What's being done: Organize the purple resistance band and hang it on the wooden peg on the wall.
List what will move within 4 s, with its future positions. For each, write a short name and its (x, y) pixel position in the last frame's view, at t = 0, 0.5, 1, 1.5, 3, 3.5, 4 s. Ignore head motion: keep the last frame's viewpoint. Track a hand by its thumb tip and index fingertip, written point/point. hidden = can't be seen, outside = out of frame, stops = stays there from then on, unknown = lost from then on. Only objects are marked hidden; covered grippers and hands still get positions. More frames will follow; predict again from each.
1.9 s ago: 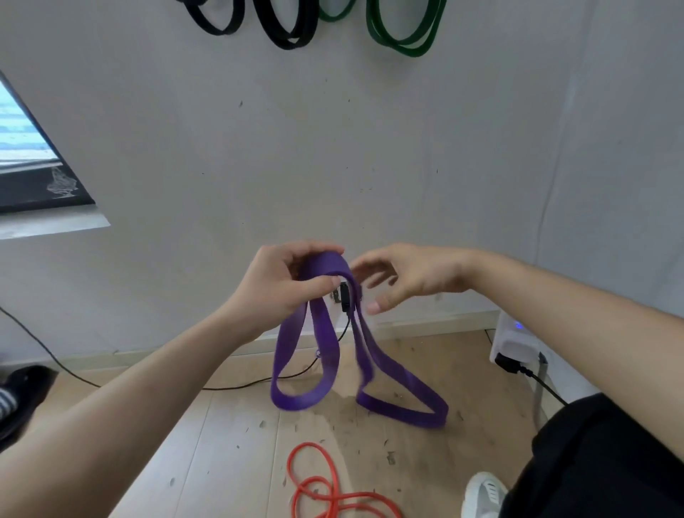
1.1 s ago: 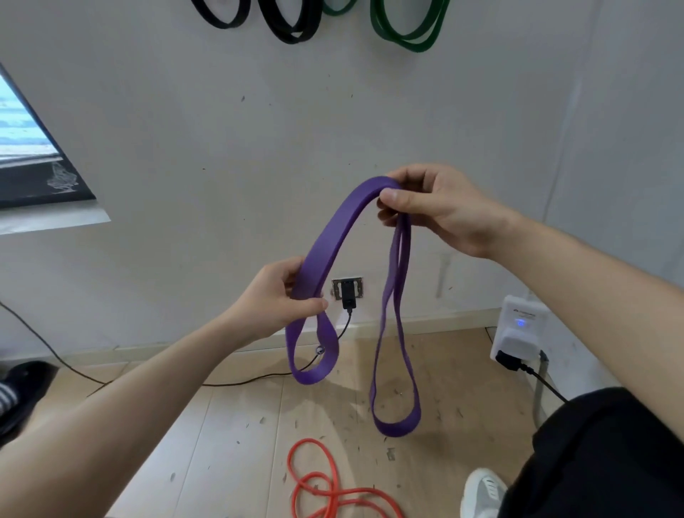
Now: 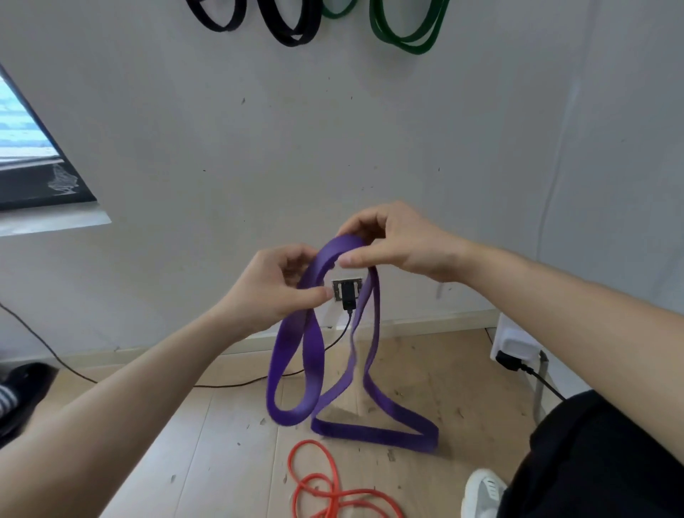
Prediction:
purple resistance band: (337, 249) (354, 246) (323, 259) (339, 234) (387, 216) (371, 245) (328, 272)
left hand: (329, 295)/(329, 272) (313, 284)/(314, 262) (331, 281)/(329, 254) (309, 302)/(311, 277) (273, 269)/(274, 253) (319, 289)/(316, 258) (334, 288)/(327, 281)
right hand: (341, 262)/(337, 246) (394, 253)/(386, 244) (328, 296)/(313, 261) (340, 247)/(329, 227) (395, 225)/(388, 214) (370, 257)/(359, 238) (345, 302)/(334, 273)

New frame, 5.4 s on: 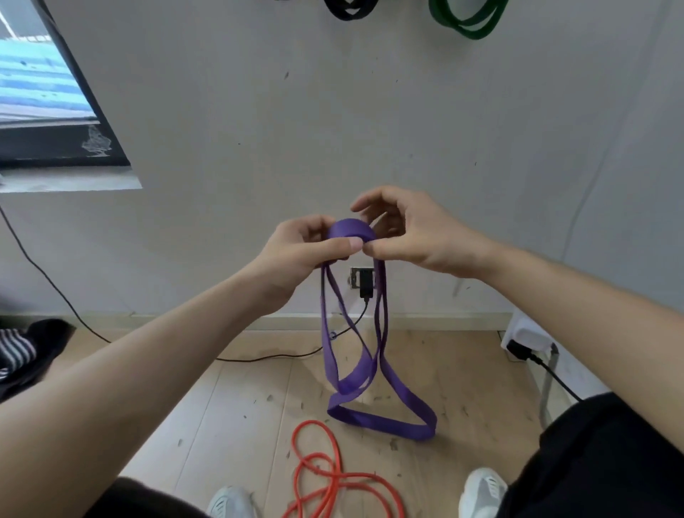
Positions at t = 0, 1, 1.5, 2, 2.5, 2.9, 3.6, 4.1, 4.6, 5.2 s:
purple resistance band: (352, 230) (352, 208) (348, 225) (335, 244) (358, 260) (356, 261) (351, 256) (373, 217) (344, 260) (298, 166)
left hand: (362, 250)/(354, 238) (339, 257)/(336, 237) (349, 242)/(347, 227) (351, 254)/(350, 234) (377, 303)/(372, 283) (363, 287)/(364, 275) (359, 286)/(356, 265) (366, 268)/(357, 254) (360, 246)/(360, 227) (294, 91)/(292, 62)
right hand: (363, 249)/(354, 213) (363, 224)/(354, 194) (362, 272)/(351, 238) (357, 225)/(337, 204) (399, 161)/(385, 144) (451, 223)/(439, 190) (362, 266)/(356, 248) (422, 193)/(416, 183) (385, 288)/(376, 273) (303, 94)/(294, 55)

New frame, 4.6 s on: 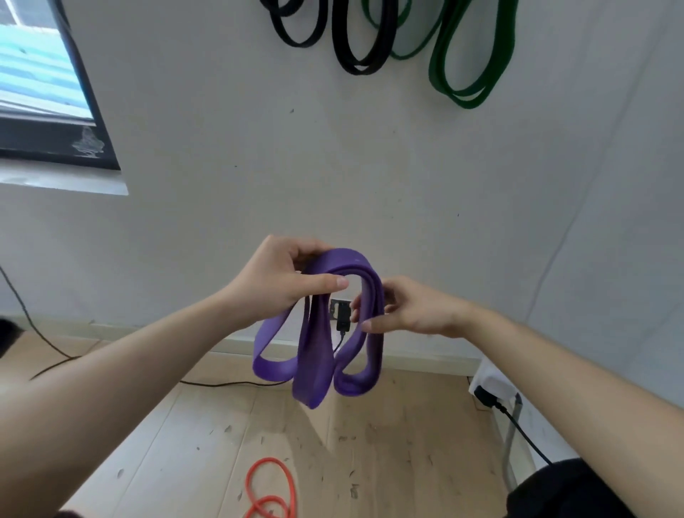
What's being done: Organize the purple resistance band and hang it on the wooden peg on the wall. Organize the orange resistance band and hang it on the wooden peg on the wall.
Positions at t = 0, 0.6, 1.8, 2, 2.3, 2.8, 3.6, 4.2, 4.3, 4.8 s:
purple resistance band: (326, 294) (301, 210) outside outside outside outside (261, 35) stops
orange resistance band: (271, 493) (271, 493) (271, 493) (271, 493) (271, 493) (271, 493) (271, 493) (271, 493) (271, 493) outside
left hand: (344, 285)/(346, 266) (301, 136)/(302, 110) outside outside outside outside (254, 301)/(259, 293) outside/(276, 517) outside (294, 478)/(291, 479)
right hand: (364, 327)/(356, 311) (309, 140)/(305, 105) outside outside outside outside (299, 272)/(291, 262) (326, 513)/(326, 507) outside outside

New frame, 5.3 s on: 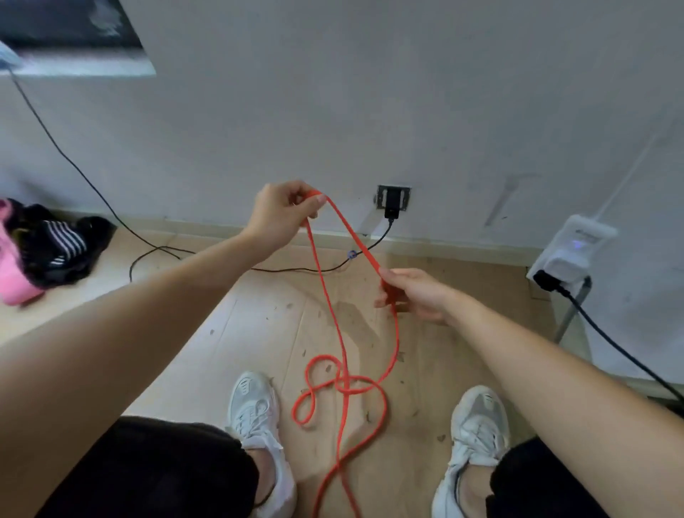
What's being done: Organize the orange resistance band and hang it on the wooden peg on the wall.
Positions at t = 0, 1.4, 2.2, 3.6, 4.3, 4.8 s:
orange resistance band: (344, 358) (403, 225) (394, 249) (366, 197) (338, 205) (348, 189)
left hand: (321, 197)/(320, 204) (392, 162)/(401, 141) (289, 113)/(292, 126) (402, 151)/(405, 158) (386, 157)/(375, 170) (377, 167)/(371, 165)
right hand: (377, 272)/(382, 289) (411, 122)/(406, 127) (414, 186)/(418, 179) (473, 54)/(462, 48) (396, 171)/(393, 158) (437, 84)/(431, 108)

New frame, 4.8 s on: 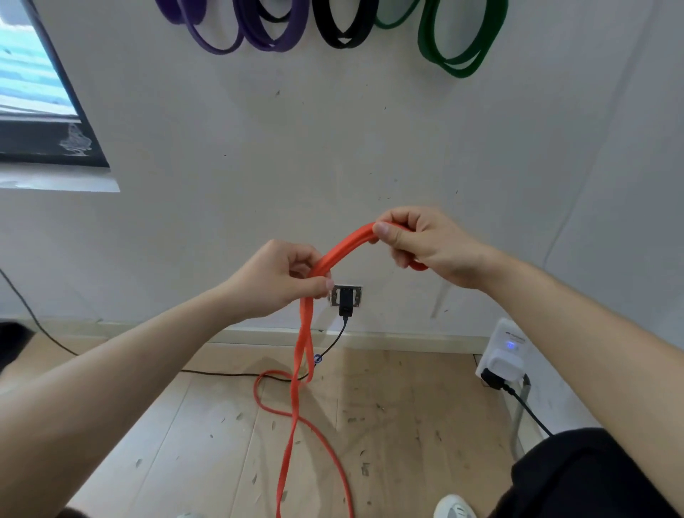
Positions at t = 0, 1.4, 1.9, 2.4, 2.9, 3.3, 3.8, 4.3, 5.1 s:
orange resistance band: (306, 326) (305, 306) (328, 250) (332, 225) (332, 238) (330, 232) (329, 215) (335, 233) (350, 213)
left hand: (330, 285)/(325, 283) (335, 272)/(342, 261) (338, 259)/(342, 253) (320, 233)/(331, 233) (334, 247)/(341, 237) (328, 253)/(334, 247) (313, 237)/(322, 242) (328, 239)/(339, 235) (325, 251)/(333, 250)
right hand: (375, 224)/(373, 240) (345, 242)/(346, 256) (418, 163)/(408, 180) (395, 253)/(392, 257) (344, 242)/(339, 245) (378, 198)/(375, 200) (405, 198)/(399, 205) (337, 254)/(330, 240) (412, 183)/(408, 178)

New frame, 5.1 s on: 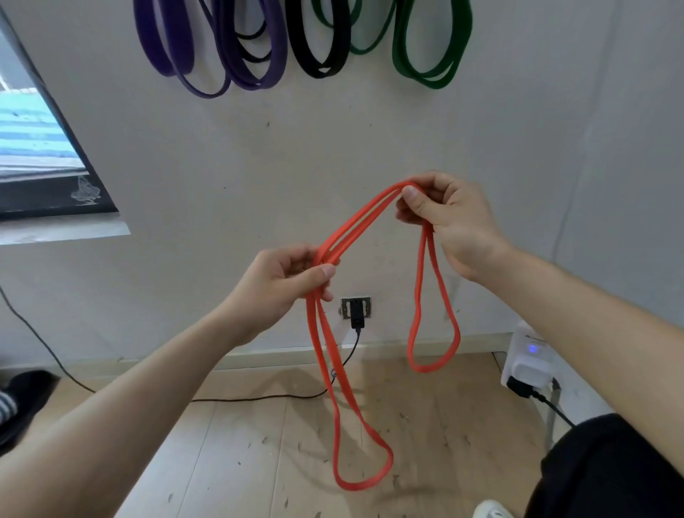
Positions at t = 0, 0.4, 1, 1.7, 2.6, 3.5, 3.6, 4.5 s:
orange resistance band: (347, 230) (345, 246) (335, 256) (347, 226) (363, 235) (352, 234) (353, 231) (348, 236)
left hand: (328, 269)/(335, 266) (319, 258)/(329, 250) (333, 264)/(338, 255) (357, 275)/(357, 262) (331, 268)/(335, 263) (329, 283)/(337, 275) (324, 284)/(333, 276) (329, 290)/(330, 284)
right hand: (403, 194)/(398, 190) (399, 269)/(393, 268) (343, 264)/(339, 260) (366, 212)/(361, 208) (411, 227)/(406, 227) (374, 215)/(375, 210) (379, 210)/(380, 206) (372, 220)/(374, 218)

